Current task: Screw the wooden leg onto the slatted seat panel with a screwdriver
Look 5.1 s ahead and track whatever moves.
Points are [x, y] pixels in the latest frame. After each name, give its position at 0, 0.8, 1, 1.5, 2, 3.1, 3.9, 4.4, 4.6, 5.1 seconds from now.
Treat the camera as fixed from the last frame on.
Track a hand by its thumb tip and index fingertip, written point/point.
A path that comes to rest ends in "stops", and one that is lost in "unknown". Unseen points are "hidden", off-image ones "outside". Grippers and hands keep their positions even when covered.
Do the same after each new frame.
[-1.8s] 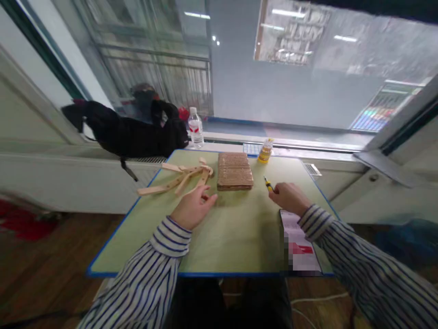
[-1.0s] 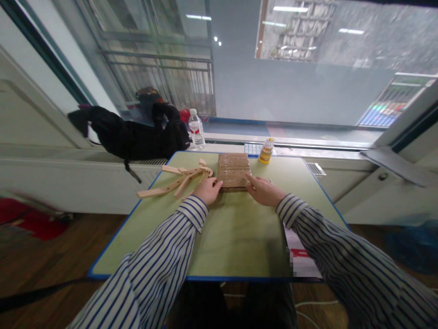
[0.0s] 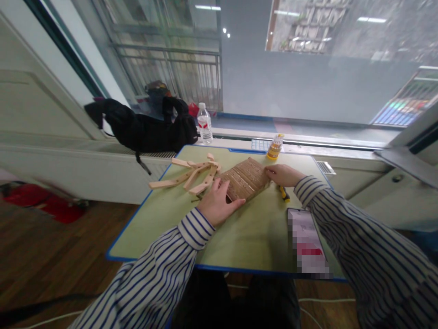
brown slatted seat panel: [245, 180] [245, 187] [247, 187] [248, 189] stops
curved light wooden leg: [207, 179] [207, 179] [207, 179] [207, 179] [207, 179] [181, 162] [227, 167] [217, 168] stops
left hand: [243, 201]/[231, 184] [228, 202]/[227, 183] [229, 203]/[227, 185] [229, 199]/[223, 182] [194, 195]/[189, 190] [188, 195]/[194, 185] [214, 185]/[218, 180] [225, 199]/[223, 177] stops
right hand: [265, 178]/[263, 172] [274, 200]/[271, 196] [271, 204]/[268, 196] [272, 199]/[269, 192] [239, 175]/[240, 175] [210, 158]/[208, 151] [235, 155]/[235, 158] [225, 159]/[224, 162] stops

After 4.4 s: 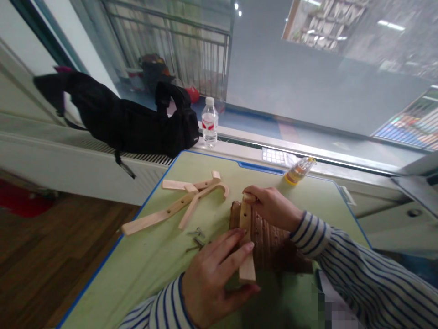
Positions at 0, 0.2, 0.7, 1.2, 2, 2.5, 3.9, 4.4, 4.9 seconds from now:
left hand: [253, 286]/[253, 247] [252, 276]/[252, 244] [250, 285]/[250, 240] [247, 274]/[250, 234] [245, 272]/[248, 235] [253, 276]/[249, 234] [185, 261]/[187, 253] [170, 290]/[176, 274] [165, 293]/[172, 273]
right hand: [248, 198]/[244, 199] [246, 195]/[243, 196] [248, 197]/[243, 196] [249, 198]/[243, 198] [249, 198]/[241, 195] [248, 198]/[240, 191] [298, 254]/[291, 247] outside [201, 306]/[205, 302]

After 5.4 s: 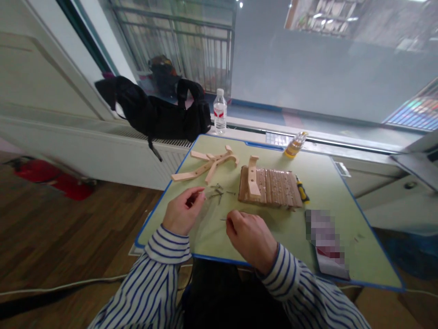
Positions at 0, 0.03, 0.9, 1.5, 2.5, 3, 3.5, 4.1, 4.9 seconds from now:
small metal screw: [224, 219] [224, 221] [277, 176] [253, 168] stops
left hand: [206, 195]/[204, 191] [207, 193]/[205, 189] [247, 170]/[240, 166] [248, 172]/[240, 162] [248, 173]/[244, 163] [249, 173]/[243, 163] [249, 172]/[244, 163] [251, 170]/[245, 163] [252, 170]/[248, 164]
right hand: [231, 221]/[230, 226] [232, 223]/[230, 227] [283, 173]/[278, 170] [256, 163]/[254, 164] [253, 166]/[251, 170] [253, 166]/[250, 169] [253, 166]/[250, 168] [302, 174]/[299, 172] [300, 191]/[302, 198]

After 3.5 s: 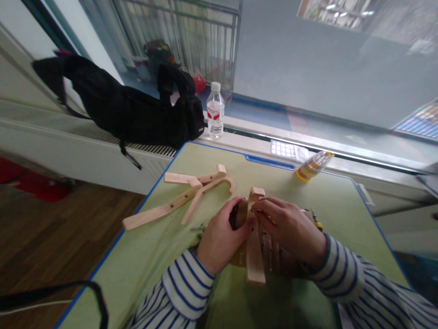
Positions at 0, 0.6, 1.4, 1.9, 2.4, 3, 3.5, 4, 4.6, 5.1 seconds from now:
curved light wooden leg: [253, 231] [255, 232] [257, 235] [260, 237] [260, 237] [260, 237] [255, 233] stops
yellow and black screwdriver: [318, 223] [318, 223] [317, 234] [331, 220] [336, 210] [312, 200] [292, 190] [277, 191] stops
left hand: [251, 220]/[243, 199] [254, 220]/[246, 200] [257, 222]/[250, 203] [247, 206]/[234, 190] [246, 187]/[242, 176] [254, 205]/[249, 206] [253, 222]/[251, 198] [254, 225]/[255, 204] stops
right hand: [258, 214]/[253, 216] [341, 239]/[333, 229] [328, 252]/[330, 261] [365, 257]/[356, 256] [399, 260]/[383, 248] [374, 239]/[365, 215] [328, 211]/[324, 187] [297, 204]/[292, 183] [287, 202]/[283, 180] [287, 202]/[282, 180]

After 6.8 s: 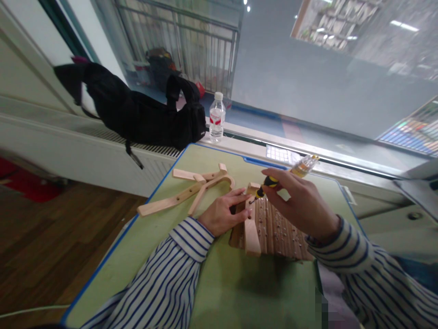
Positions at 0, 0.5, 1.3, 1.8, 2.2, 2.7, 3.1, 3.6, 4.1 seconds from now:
right hand: [268, 189]/[260, 174] [267, 190]/[263, 174] [266, 192]/[261, 174] [265, 191]/[261, 175] [264, 191]/[265, 173] [264, 189]/[266, 167] [268, 193]/[265, 170] [267, 192]/[263, 173] [261, 193]/[262, 174]

